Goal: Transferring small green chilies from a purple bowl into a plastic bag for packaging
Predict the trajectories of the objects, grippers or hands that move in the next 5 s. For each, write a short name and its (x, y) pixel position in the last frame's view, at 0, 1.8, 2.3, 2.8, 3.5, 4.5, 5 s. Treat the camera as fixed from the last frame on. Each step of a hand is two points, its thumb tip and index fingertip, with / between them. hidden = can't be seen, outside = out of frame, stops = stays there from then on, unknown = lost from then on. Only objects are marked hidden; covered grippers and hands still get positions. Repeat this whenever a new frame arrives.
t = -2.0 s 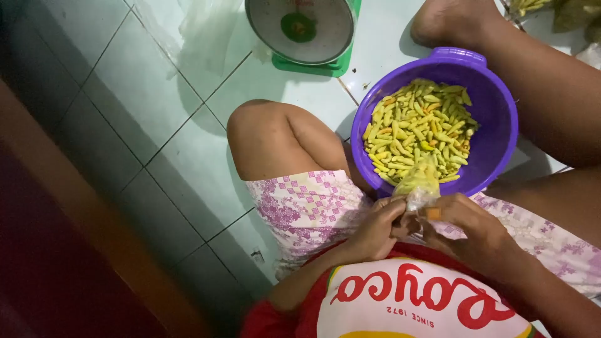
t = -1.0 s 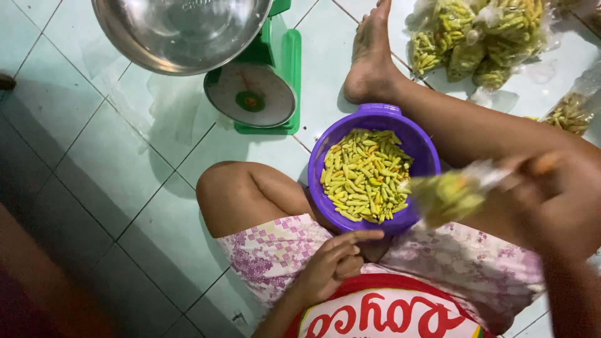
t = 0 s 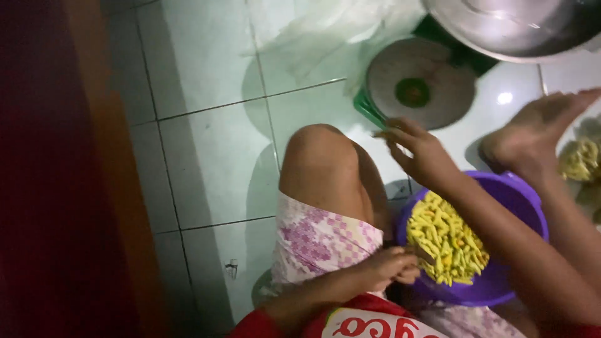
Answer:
clear plastic bag: hidden (483, 279) (495, 270) (485, 248) (428, 238) (432, 231) (450, 235)
left hand: (420, 262)/(417, 263) (414, 260)/(433, 257) (414, 282)/(430, 265) (397, 258)/(399, 252) (405, 276)/(410, 280) (396, 267)/(401, 262) (419, 267)/(422, 267)

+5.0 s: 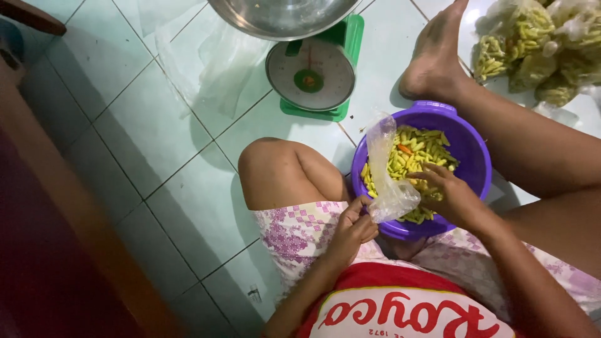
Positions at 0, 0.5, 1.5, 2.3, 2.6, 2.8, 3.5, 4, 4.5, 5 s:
clear plastic bag: (386, 176) (393, 172) (376, 170) (377, 192) (383, 190) (388, 190) (390, 186) (392, 185) (399, 183) (393, 189)
handful of green chilies: hidden hidden hidden hidden (430, 187) (459, 187) (438, 192) (445, 205) hidden hidden
left hand: (375, 214)/(376, 213) (386, 213)/(390, 209) (386, 221)/(386, 209) (373, 220)/(375, 207) (383, 217)/(377, 212) (392, 214)/(388, 212) (411, 219)/(414, 209) (399, 217)/(406, 205) (399, 222)/(408, 209) (388, 226)/(395, 213)
right hand: (422, 200)/(411, 177) (417, 238)/(399, 217) (395, 224)/(386, 196) (407, 208)/(394, 192) (422, 191)/(415, 180) (446, 193)/(437, 181) (432, 195)/(423, 186) (428, 214)/(421, 200) (421, 213)/(420, 206) (431, 248)/(407, 209)

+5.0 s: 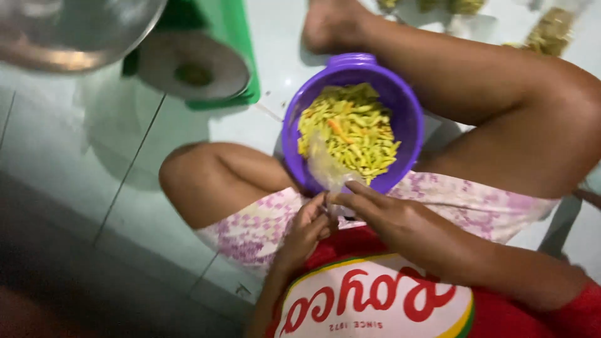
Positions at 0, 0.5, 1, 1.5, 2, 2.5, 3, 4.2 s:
clear plastic bag: (330, 169) (313, 185) (324, 182) (317, 174) (325, 172) (325, 173) (322, 180) (320, 180)
handful of green chilies: hidden hidden (384, 151) (362, 189) (370, 179) hidden hidden hidden
left hand: (333, 211)/(339, 193) (314, 222)/(321, 197) (330, 216)/(336, 190) (344, 214)/(354, 193) (343, 212)/(346, 205) (341, 212)/(346, 202) (321, 216)/(322, 203) (328, 211)/(334, 197)
right hand: (370, 236)/(336, 205) (347, 165)/(322, 150) (377, 163)/(369, 150) (354, 199)/(344, 184) (375, 183)/(364, 175) (369, 189)/(356, 170) (375, 170)/(367, 150) (350, 195)/(344, 178)

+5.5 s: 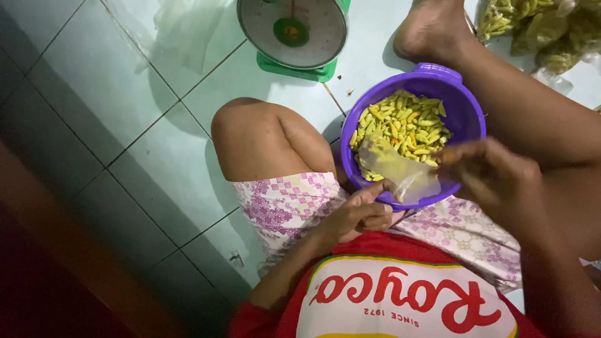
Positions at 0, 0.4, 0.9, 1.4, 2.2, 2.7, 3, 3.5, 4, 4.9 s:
clear plastic bag: (397, 171) (388, 186) (397, 185) (393, 172) (393, 170) (395, 171) (398, 164) (397, 166) (398, 169) (396, 165)
handful of green chilies: hidden hidden (437, 163) (450, 188) (445, 188) (429, 183) hidden hidden hidden hidden
left hand: (390, 210)/(397, 200) (372, 217)/(379, 207) (382, 216)/(397, 209) (393, 209)/(406, 194) (400, 214)/(417, 198) (395, 217)/(409, 200) (384, 215)/(391, 198) (379, 213)/(392, 197) (389, 219)/(402, 203) (396, 223)/(410, 206)
right hand: (445, 165)/(443, 157) (392, 161)/(385, 146) (430, 175)/(431, 160) (441, 209)/(424, 187) (431, 199)/(430, 191) (444, 189)/(424, 177) (444, 155)/(433, 135) (408, 182)/(411, 165) (462, 208)/(446, 173) (438, 189)/(425, 179)

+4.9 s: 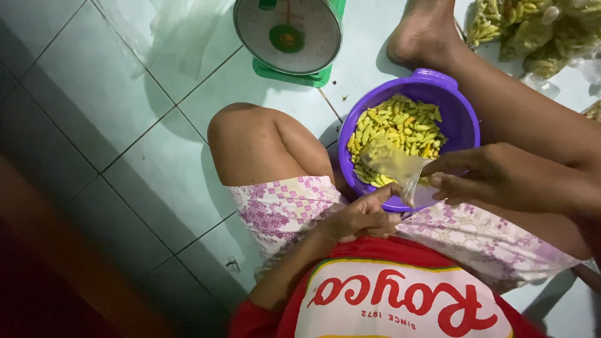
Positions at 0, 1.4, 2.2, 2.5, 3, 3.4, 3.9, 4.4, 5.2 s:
clear plastic bag: (394, 165) (395, 175) (395, 171) (397, 172) (395, 173) (398, 172) (382, 196) (399, 197) (402, 187)
left hand: (396, 222)/(409, 206) (375, 222)/(391, 209) (387, 228)/(402, 216) (389, 228)/(402, 216) (379, 225)/(395, 206) (372, 213)/(386, 194) (396, 215)/(403, 195) (388, 212)/(391, 221) (440, 223)/(431, 230)
right hand: (436, 188)/(423, 179) (440, 188)/(434, 173) (434, 206)/(422, 185) (431, 211)/(421, 186) (438, 217)/(417, 191) (439, 196)/(419, 183) (423, 231)/(407, 226) (449, 205)/(439, 184) (421, 223)/(409, 229)

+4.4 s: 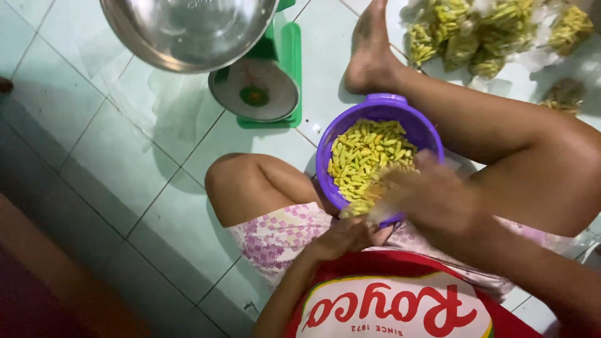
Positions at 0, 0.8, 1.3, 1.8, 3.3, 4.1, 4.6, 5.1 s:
clear plastic bag: (368, 207) (370, 197) (488, 294) (389, 214) (386, 226) (371, 198) (381, 204) (385, 206)
left hand: (369, 223)/(378, 232) (397, 221)/(398, 230) (419, 276)/(435, 274) (374, 215)/(389, 222) (376, 244)/(378, 262) (369, 222)/(367, 241) (363, 217)/(362, 229) (375, 220)/(378, 217)
right hand: (397, 203)/(381, 186) (402, 227)/(395, 236) (439, 246)/(420, 248) (395, 210)/(382, 189) (396, 249)/(396, 244) (381, 239)/(388, 208) (378, 240)/(388, 234) (388, 239)/(402, 245)

